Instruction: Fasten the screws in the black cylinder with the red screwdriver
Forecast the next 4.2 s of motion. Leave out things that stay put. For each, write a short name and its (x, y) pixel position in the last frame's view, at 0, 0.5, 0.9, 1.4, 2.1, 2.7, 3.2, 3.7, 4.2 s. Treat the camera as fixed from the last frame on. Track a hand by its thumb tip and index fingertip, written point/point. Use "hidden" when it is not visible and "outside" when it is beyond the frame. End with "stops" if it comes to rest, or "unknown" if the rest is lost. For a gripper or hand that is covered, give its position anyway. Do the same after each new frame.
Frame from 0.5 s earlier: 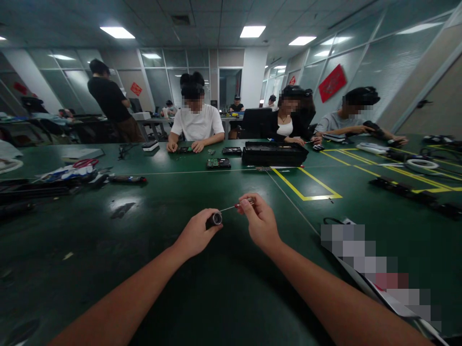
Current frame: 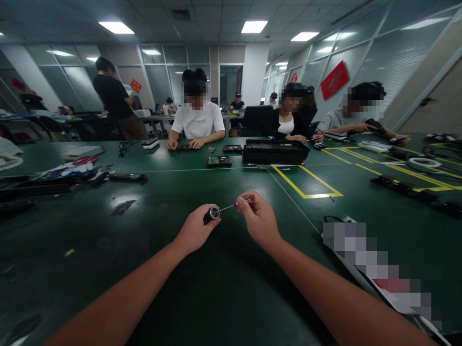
right hand: (238, 198)/(237, 202) (237, 197)/(239, 205) (235, 203)/(234, 204) (237, 202)/(231, 197) (235, 203)/(229, 204) (238, 202)/(232, 198) (250, 189)/(248, 198) (243, 195)/(240, 203) (246, 194)/(244, 200)

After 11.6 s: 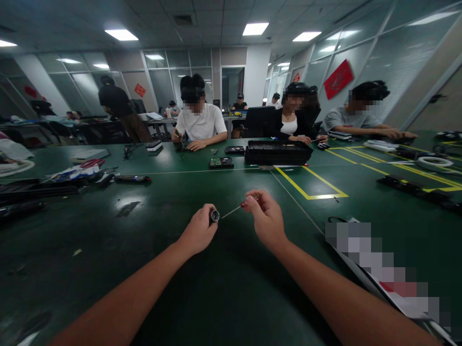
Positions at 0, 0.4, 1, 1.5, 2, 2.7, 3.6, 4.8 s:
red screwdriver: (242, 205) (236, 205) (234, 211) (235, 209) (235, 211) (234, 211) (243, 204) (236, 209)
right hand: (247, 197)/(244, 198) (240, 202)/(238, 200) (235, 204)/(249, 219) (237, 207)/(234, 205) (238, 207)/(232, 199) (236, 205)/(233, 201) (249, 193)/(246, 201) (238, 204)/(235, 208)

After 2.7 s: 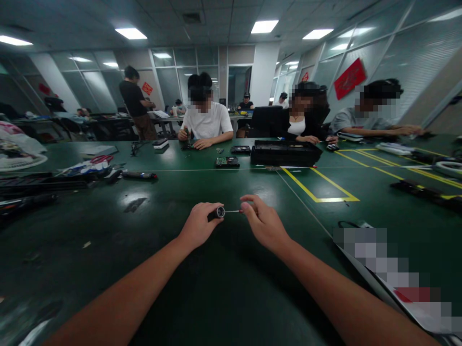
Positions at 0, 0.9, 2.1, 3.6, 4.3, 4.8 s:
red screwdriver: (241, 210) (250, 204) (243, 209) (252, 203) (243, 206) (247, 203)
right hand: (244, 205)/(240, 200) (257, 193)/(254, 201) (246, 203)/(242, 208) (260, 192)/(257, 199) (247, 202)/(244, 203) (249, 201)/(246, 203)

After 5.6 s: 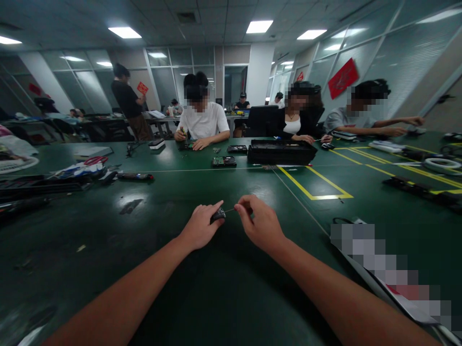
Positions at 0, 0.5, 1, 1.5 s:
red screwdriver: (240, 209) (244, 207) (251, 200) (249, 201)
black cylinder with silver rim: (218, 214) (219, 214) (207, 206) (217, 221)
left hand: (223, 219)/(224, 202) (223, 220)/(223, 212) (212, 203)/(214, 199) (221, 224)/(223, 218)
right hand: (238, 207)/(237, 207) (241, 204)/(240, 206) stops

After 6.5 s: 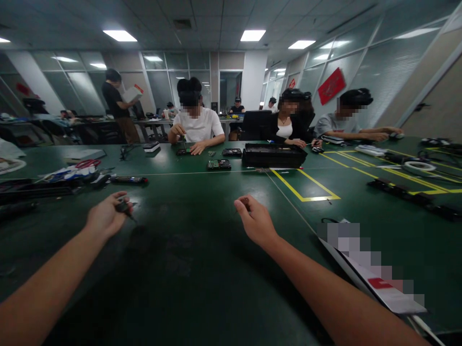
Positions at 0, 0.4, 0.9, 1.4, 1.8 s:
red screwdriver: (243, 202) (244, 195) (235, 207) stops
black cylinder with silver rim: (123, 206) (207, 207) (210, 214) stops
left hand: (122, 204)/(126, 194) (211, 212)/(212, 197) (218, 221)/(218, 207) stops
right hand: (237, 202)/(235, 206) (245, 199)/(243, 192) (236, 207)/(234, 204) (236, 204)/(236, 206) (235, 201)/(240, 209)

